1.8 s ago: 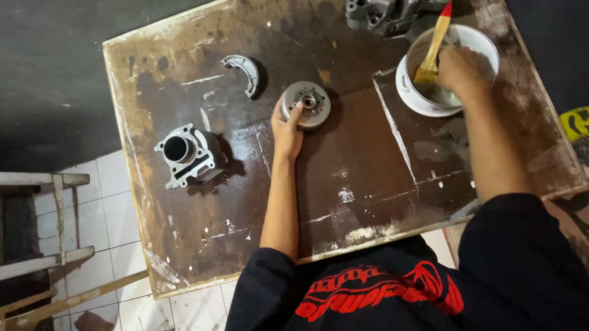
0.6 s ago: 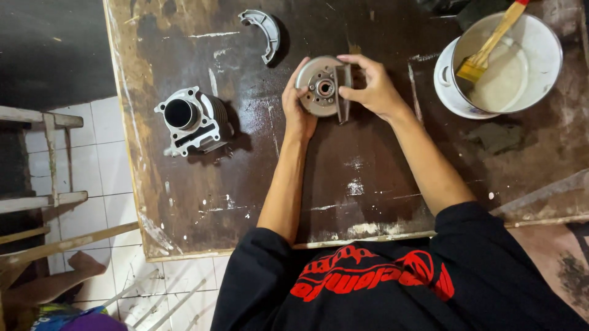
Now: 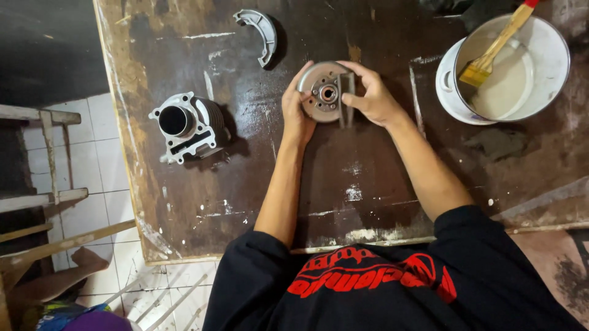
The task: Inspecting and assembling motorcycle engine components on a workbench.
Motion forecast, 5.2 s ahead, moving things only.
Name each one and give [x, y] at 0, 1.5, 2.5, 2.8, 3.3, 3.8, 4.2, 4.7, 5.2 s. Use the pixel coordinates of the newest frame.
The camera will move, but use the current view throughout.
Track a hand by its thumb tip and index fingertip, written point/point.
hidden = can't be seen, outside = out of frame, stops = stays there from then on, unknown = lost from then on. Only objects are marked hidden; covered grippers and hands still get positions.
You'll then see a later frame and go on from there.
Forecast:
round metal flywheel rotor: [327, 92] [334, 93] [330, 89] [330, 90] [326, 85] [328, 84] [317, 66] stops
folded gray sandpaper: [346, 99] [352, 84] [344, 76] [343, 75] [347, 81] [348, 75] [339, 58] [322, 49] [337, 59]
left hand: [308, 94]/[311, 62] [318, 86]/[320, 61] [316, 77]/[317, 63] [315, 77]/[316, 68] [309, 72]/[312, 67] [312, 71]/[313, 67] [299, 54]/[302, 51] stops
right hand: [340, 99]/[335, 65] [345, 79]/[340, 66] [339, 76]/[338, 63] [334, 76]/[332, 70] [337, 71]/[333, 61] [338, 67]/[332, 63] [337, 49]/[350, 38] [328, 59]/[322, 44] [333, 66]/[331, 38]

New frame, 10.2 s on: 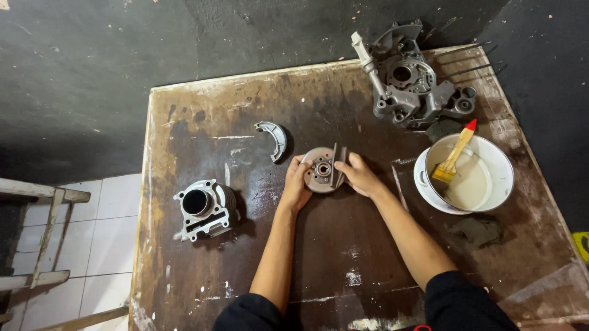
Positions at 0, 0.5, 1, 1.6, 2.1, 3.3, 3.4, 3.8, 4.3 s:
folded gray sandpaper: [338, 165] [338, 170] [336, 175] [339, 169] [337, 177] [338, 164] [338, 176] stops
right hand: [335, 163]/[330, 155] [334, 169]/[331, 154] [333, 173]/[329, 152] [335, 169]/[333, 153] [333, 175]/[329, 153] [334, 165]/[331, 156] [333, 176]/[328, 152] [333, 173]/[332, 150] [332, 178]/[327, 151]

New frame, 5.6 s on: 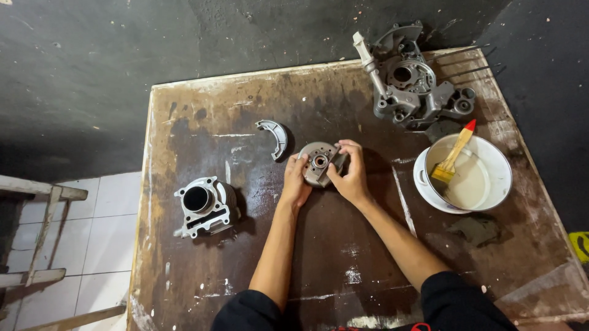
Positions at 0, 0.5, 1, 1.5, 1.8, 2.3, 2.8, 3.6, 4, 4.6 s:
right hand: [331, 164]/[340, 152] [336, 179]/[335, 160] [326, 184]/[332, 160] [329, 193]/[331, 171] [329, 192]/[332, 170] [330, 192]/[332, 171] [329, 188]/[334, 167] [325, 189]/[332, 157] [325, 191]/[330, 169] [326, 189]/[329, 168]

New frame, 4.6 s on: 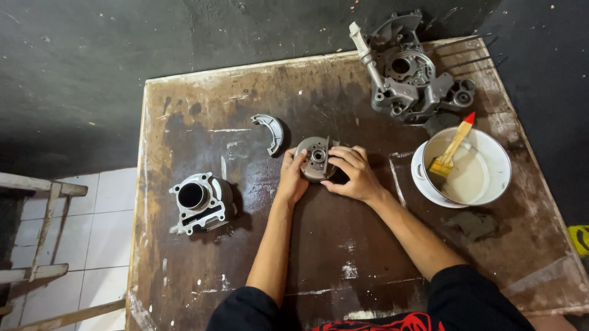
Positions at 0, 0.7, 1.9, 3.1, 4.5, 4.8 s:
right hand: [325, 183]/[328, 162] [323, 184]/[330, 149] [325, 184]/[330, 160] [326, 184]/[328, 165] [328, 183]/[330, 162] [327, 181]/[331, 157]

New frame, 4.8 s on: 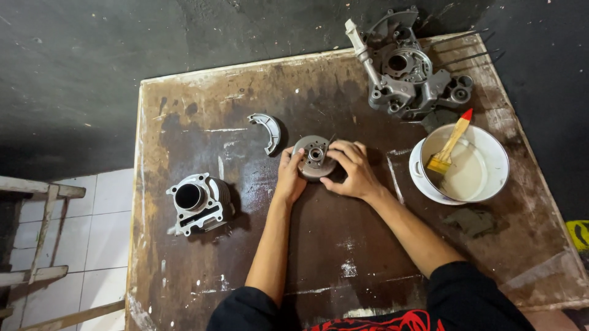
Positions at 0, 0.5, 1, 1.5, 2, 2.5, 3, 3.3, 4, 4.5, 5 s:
right hand: [324, 179]/[328, 155] [325, 186]/[326, 164] [325, 190]/[327, 166] [325, 181]/[328, 157] [325, 179]/[328, 154] [328, 187]/[326, 167] [326, 186]/[326, 165] [325, 190]/[326, 165] [325, 179]/[328, 152] [325, 183]/[327, 164] [326, 186]/[327, 166]

